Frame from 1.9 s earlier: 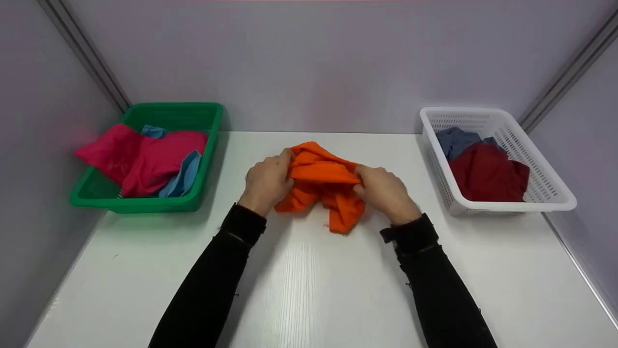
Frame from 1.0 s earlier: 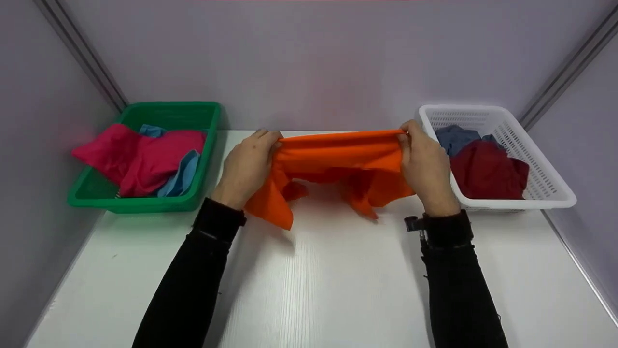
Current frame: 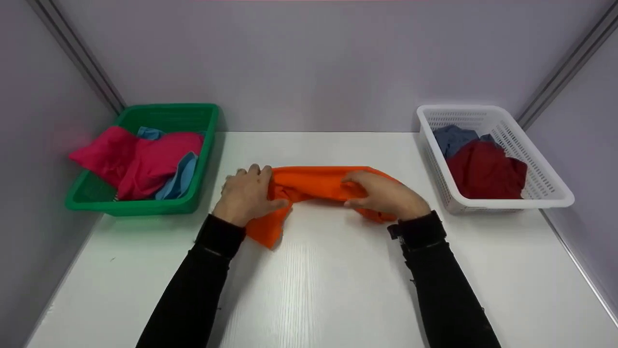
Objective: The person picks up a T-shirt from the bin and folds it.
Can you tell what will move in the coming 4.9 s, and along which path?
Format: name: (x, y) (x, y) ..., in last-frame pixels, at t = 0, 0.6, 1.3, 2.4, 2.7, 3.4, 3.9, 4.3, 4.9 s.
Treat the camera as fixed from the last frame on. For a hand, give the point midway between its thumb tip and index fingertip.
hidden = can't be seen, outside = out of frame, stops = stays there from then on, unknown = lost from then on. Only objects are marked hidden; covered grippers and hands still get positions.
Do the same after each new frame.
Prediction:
orange T-shirt: (319, 188) (320, 195) (329, 204) (322, 190) (319, 190) (320, 184) (300, 188) (304, 189) (299, 193)
left hand: (274, 186) (261, 199) (260, 182) (268, 144) (278, 183) (268, 214) (253, 177) (248, 163) (277, 224)
right hand: (346, 192) (367, 200) (389, 180) (379, 147) (367, 179) (375, 210) (388, 177) (385, 170) (382, 187)

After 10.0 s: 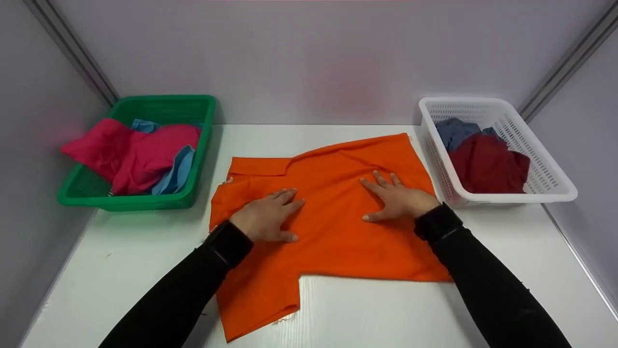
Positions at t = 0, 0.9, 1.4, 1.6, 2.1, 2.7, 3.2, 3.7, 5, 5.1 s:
orange T-shirt: (326, 220) (327, 217) (330, 226) (330, 242) (331, 246) (329, 243) (329, 243) (331, 241) (327, 241) (326, 237)
left hand: (299, 219) (293, 172) (290, 188) (291, 200) (291, 191) (286, 193) (284, 170) (278, 137) (288, 178) (287, 176)

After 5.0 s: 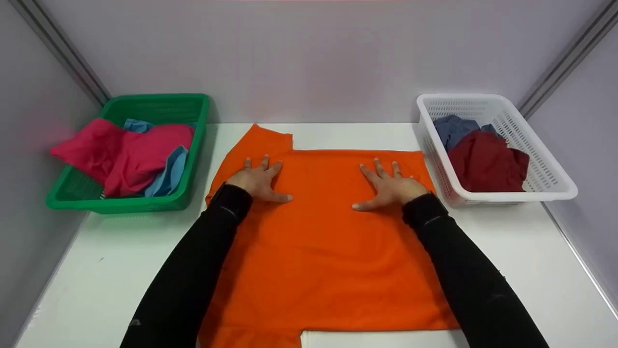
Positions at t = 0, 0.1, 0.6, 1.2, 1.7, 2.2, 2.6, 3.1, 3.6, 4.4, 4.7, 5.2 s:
orange T-shirt: (324, 242) (323, 238) (320, 222) (319, 218) (311, 199) stops
left hand: (284, 178) (283, 176) (279, 165) (271, 180) unknown
right hand: (355, 185) (354, 183) (350, 170) (362, 180) (353, 165) (355, 163) (362, 183) (395, 221) (417, 256) (417, 233) (418, 228) (415, 218)

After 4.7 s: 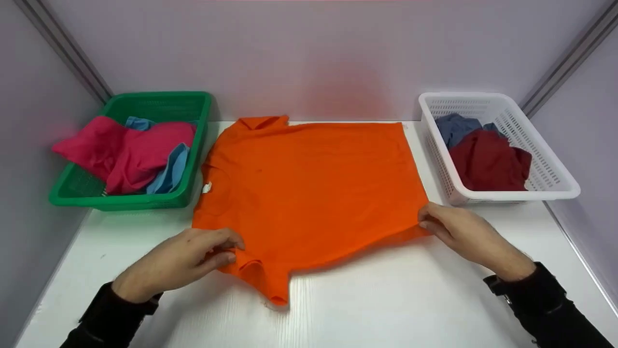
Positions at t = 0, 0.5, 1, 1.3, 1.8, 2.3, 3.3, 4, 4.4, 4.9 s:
orange T-shirt: (311, 197) (314, 196) (314, 192) (315, 190) (315, 190) (314, 190) (317, 212) (323, 230) stops
left hand: (236, 259) (231, 226) (229, 181) (232, 171) (238, 166) (279, 189) (289, 213) (282, 205) (273, 168) (258, 152)
right hand: (419, 227) (416, 217) (411, 198) (408, 195) (400, 194) (361, 196) unknown

